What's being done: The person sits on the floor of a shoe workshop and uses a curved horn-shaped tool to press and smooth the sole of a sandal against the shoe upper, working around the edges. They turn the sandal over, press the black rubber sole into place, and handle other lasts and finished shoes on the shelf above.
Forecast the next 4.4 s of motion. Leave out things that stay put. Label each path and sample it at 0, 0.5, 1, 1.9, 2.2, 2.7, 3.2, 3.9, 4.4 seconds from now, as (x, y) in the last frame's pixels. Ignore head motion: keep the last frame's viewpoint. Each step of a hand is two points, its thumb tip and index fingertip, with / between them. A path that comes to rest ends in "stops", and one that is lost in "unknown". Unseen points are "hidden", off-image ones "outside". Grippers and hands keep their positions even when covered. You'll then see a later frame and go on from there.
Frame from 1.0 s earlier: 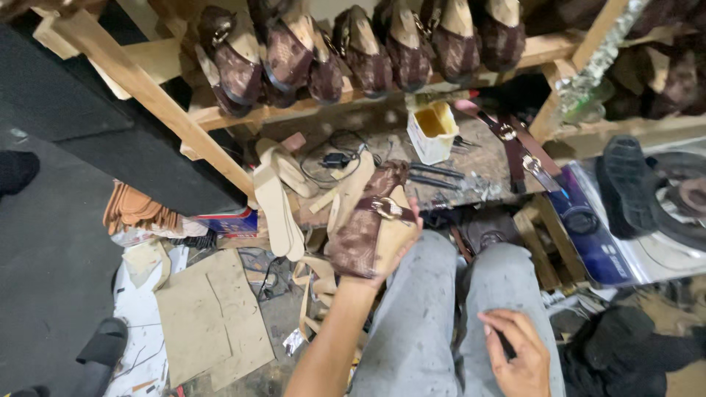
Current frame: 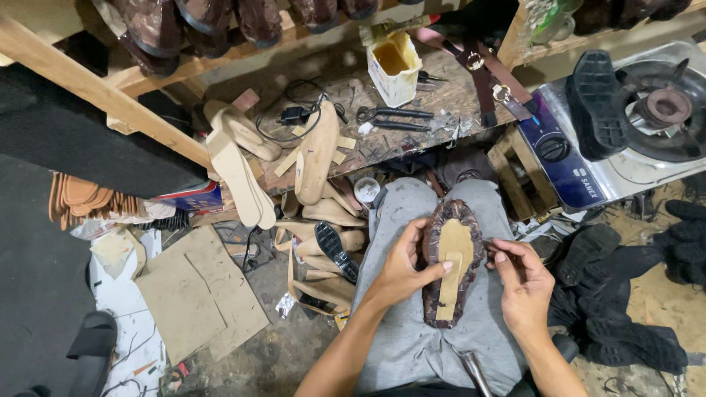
brown patterned shoe on a last: (452, 262) (453, 262) (452, 266) (448, 273) (450, 274) (451, 274) (446, 269) (427, 199) (419, 203)
curved horn-shaped metal hammer with black handle: (477, 375) (486, 380) (635, 264) (487, 238) (505, 238) (566, 269) (526, 228) (704, 277) (607, 237)
left hand: (450, 265)/(440, 222) (461, 236)/(459, 204) (463, 241)/(460, 207) (455, 242)/(453, 206) (457, 242)/(455, 207) (455, 240)/(454, 206) (449, 231)/(446, 196) (377, 190)/(366, 173) (369, 194)/(363, 178)
right hand: (499, 255)/(495, 244) (552, 390)/(541, 379) (541, 287)/(549, 276) (481, 259)/(492, 242) (496, 264)/(504, 251) (505, 268)/(513, 258) (495, 258)/(503, 246) (616, 299)/(613, 292) (556, 265)/(554, 259)

